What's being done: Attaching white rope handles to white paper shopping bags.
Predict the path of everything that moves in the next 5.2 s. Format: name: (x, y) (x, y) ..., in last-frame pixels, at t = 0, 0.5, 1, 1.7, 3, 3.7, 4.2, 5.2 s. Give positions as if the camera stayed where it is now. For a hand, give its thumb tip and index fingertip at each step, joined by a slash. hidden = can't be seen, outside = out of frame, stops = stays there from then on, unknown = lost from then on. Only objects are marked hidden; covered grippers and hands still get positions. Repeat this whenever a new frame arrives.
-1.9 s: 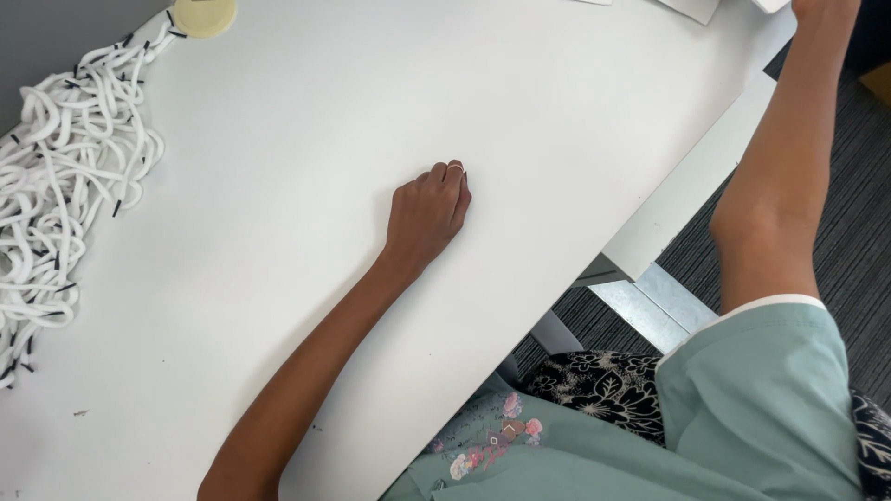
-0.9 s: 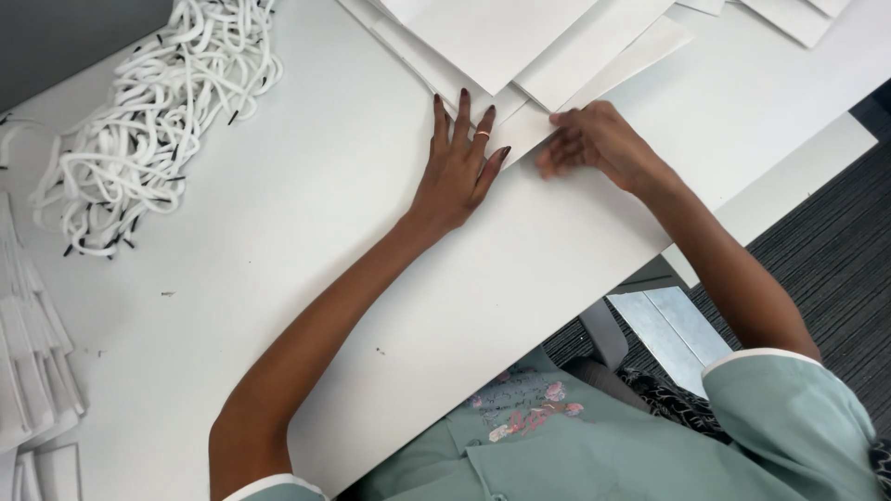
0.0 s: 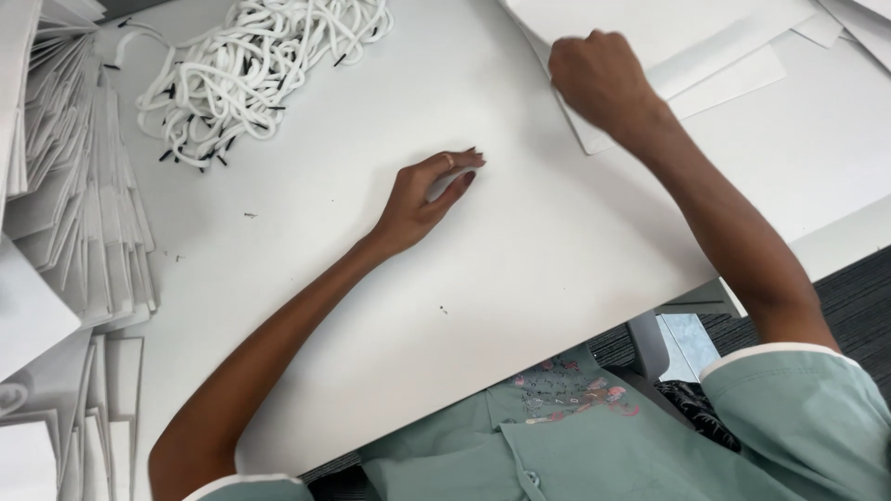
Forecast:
white paper bag with round logo: (668, 25) (469, 214) (438, 248) (426, 244) (429, 238) (426, 242) (423, 261) (426, 261)
white rope handle with black tips: hidden hidden (259, 120) (410, 191) (448, 232) (450, 229) (456, 238) (462, 245)
left hand: (466, 177)/(479, 163) (342, 225)/(310, 189) (277, 135)/(274, 130) (393, 234)/(403, 212) (416, 170)/(417, 155) (422, 170)/(418, 162) (407, 178)/(428, 169) (406, 199)/(403, 191)
right hand: (571, 68)/(581, 82) (418, 340)/(409, 312) (368, 385)/(382, 371) (415, 177)/(399, 165) (446, 159)/(443, 152) (442, 162)/(445, 153) (437, 193)/(454, 177) (445, 191)/(446, 176)

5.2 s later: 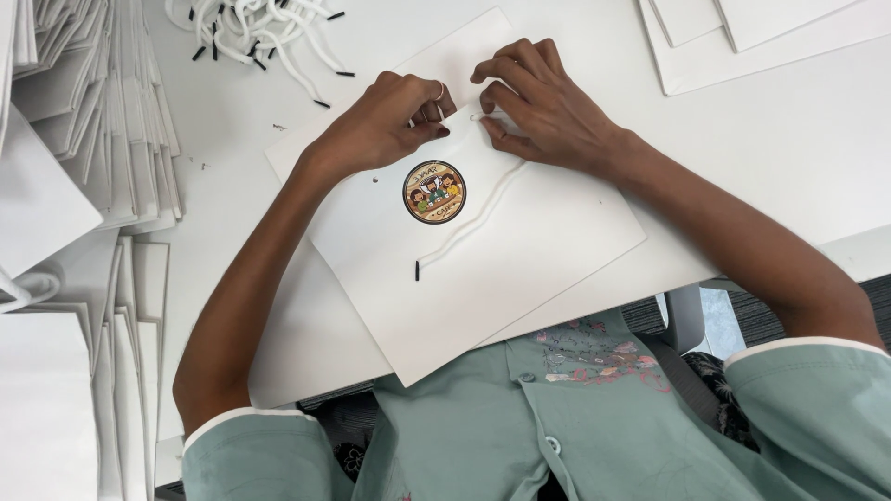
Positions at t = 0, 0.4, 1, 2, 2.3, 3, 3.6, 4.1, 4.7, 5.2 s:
white paper bag with round logo: (459, 202) (467, 189) (470, 192) (496, 212) (493, 212) (497, 214) (502, 207) (507, 216) stops
white rope handle with black tips: (501, 188) (508, 175) (519, 163) (554, 174) (543, 170) (554, 176) (553, 173) (565, 213) stops
white rope handle with black tips: hidden hidden hidden hidden hidden hidden hidden (389, 100) (455, 58) (479, 50)
left hand: (445, 129)/(442, 120) (415, 122)/(420, 99) (380, 173)/(376, 152) (397, 190)/(412, 176) (393, 192)/(414, 182) (407, 200)/(422, 196) (320, 135)/(334, 106) (378, 121)/(376, 103) (386, 117)/(398, 96) (394, 126)/(395, 118)
right hand: (489, 124)/(493, 106) (494, 105)/(495, 89) (439, 229)/(422, 214) (429, 204)/(428, 192) (420, 200)/(419, 166) (430, 208)/(428, 196) (434, 188)/(427, 158) (425, 131)/(411, 107) (519, 8)/outside unknown

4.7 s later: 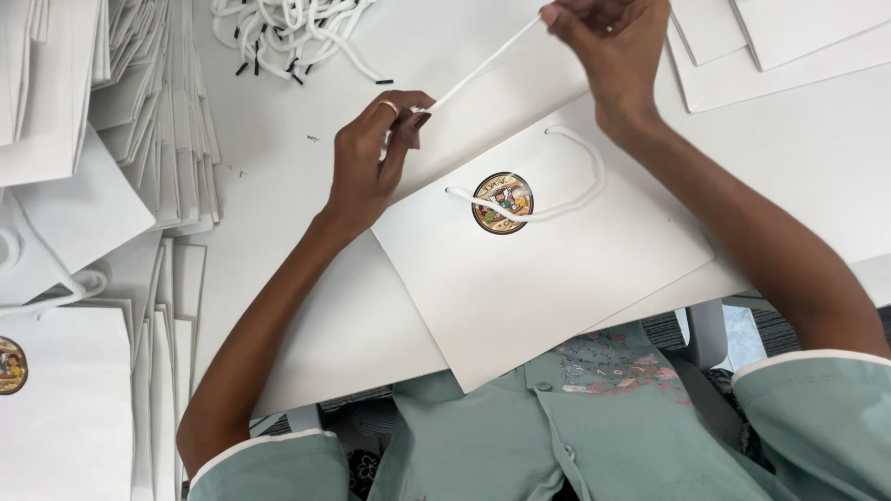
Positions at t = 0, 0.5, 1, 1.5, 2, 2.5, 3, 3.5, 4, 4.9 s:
white paper bag with round logo: (526, 220) (526, 220) (536, 222) (524, 238) (509, 229) (502, 231) stops
white rope handle with black tips: (480, 67) (503, 59) (534, 66) (544, 74) (519, 80) (511, 84) (509, 88) stops
left hand: (411, 122)/(425, 102) (418, 131)/(420, 123) (515, 202)/(504, 138) (507, 199)/(504, 147) (501, 215)/(517, 202) (487, 197)/(516, 169) (487, 193)/(496, 181) (506, 200)/(496, 206) (513, 209)/(506, 209) (508, 203)/(504, 210)

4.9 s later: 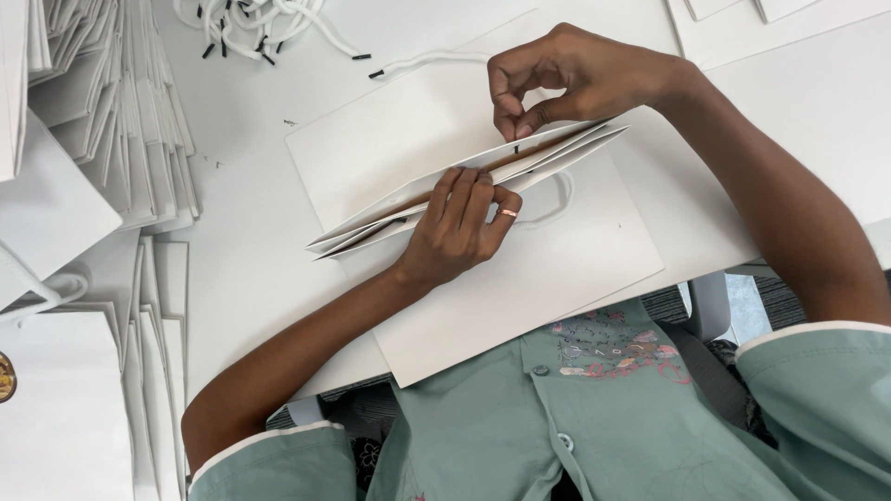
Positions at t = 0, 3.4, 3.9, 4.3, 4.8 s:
white paper bag with round logo: (483, 218) (479, 219) (478, 213) (464, 207) (461, 204)
white rope handle with black tips: (476, 57) (549, 48) (500, 85) (456, 117) (392, 165)
left hand: (493, 185)/(489, 193) (482, 182)/(502, 149) (487, 186)/(493, 171) (486, 183)/(491, 164) (503, 183)/(486, 165)
right hand: (517, 135)/(525, 122) (617, 66)/(615, 63) unknown

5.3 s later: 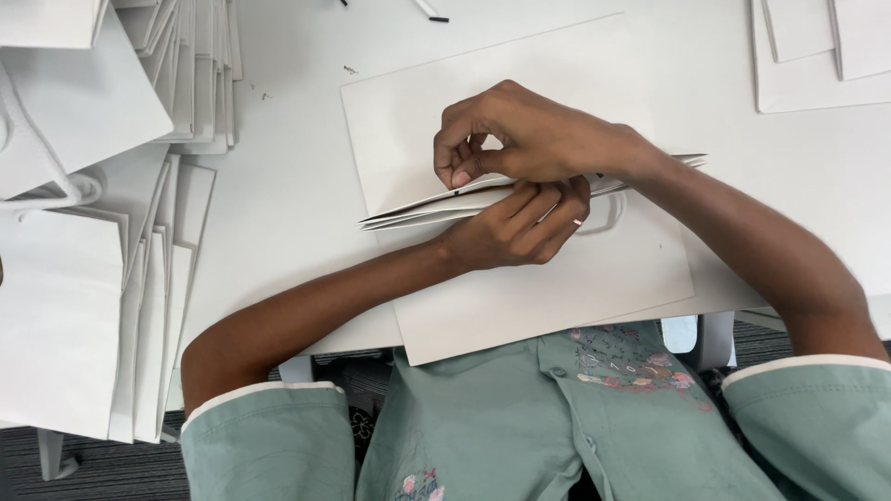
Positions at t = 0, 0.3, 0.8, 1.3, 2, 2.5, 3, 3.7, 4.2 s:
white rope handle with black tips: (610, 223) (610, 223) (610, 223) (610, 223) (610, 223) (610, 223) (555, 213) (593, 76) (606, 23)
white rope handle with black tips: (480, 146) (483, 149) (465, 181) (470, 148) (474, 152) (507, 62) (530, 188) (576, 68) (582, 20)
left hand: (574, 201)/(563, 180) (575, 199)/(567, 176) (568, 194)/(552, 190) (572, 198)/(550, 192) (572, 195)/(569, 175) (570, 182)/(590, 145) (540, 160)/(557, 114) (536, 163)/(562, 139) (552, 155)/(557, 105)
right hand: (456, 186)/(458, 182) (458, 181)/(452, 181) (476, 190)/(455, 179) (463, 201)/(458, 186) (458, 171)/(475, 172) (530, 25)/(535, 72) (573, 259)/(572, 214) (599, 111)/(614, 118) (647, 18)/(602, 21)

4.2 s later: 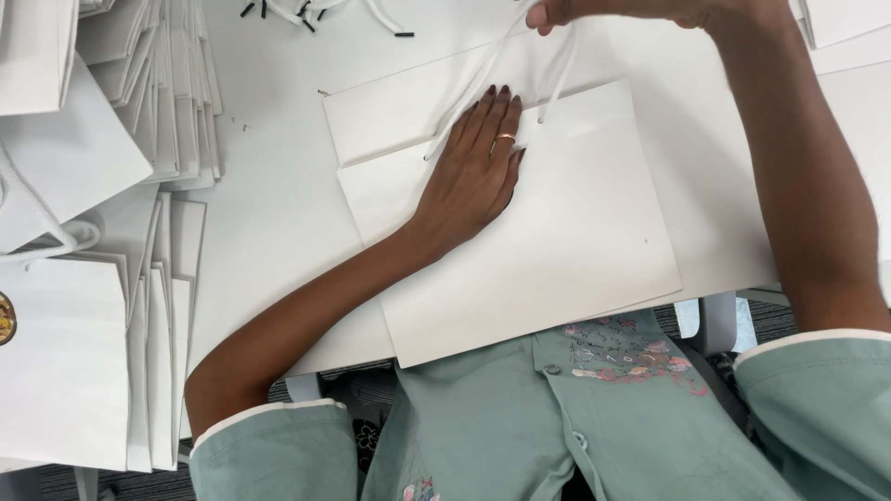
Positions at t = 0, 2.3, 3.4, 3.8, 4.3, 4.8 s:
white paper bag with round logo: hidden hidden outside (564, 100) (536, 138) (509, 194)
left hand: (517, 152)/(514, 102) (555, 288)/(557, 278) (512, 221)/(519, 185) (484, 186)/(427, 123) (329, 101)/(365, 39) (357, 80)/(367, 63)
right hand: (582, 7)/(544, 15) (285, 60)/(266, 42) outside outside (611, 53)/outside (587, 113)/(634, 51)

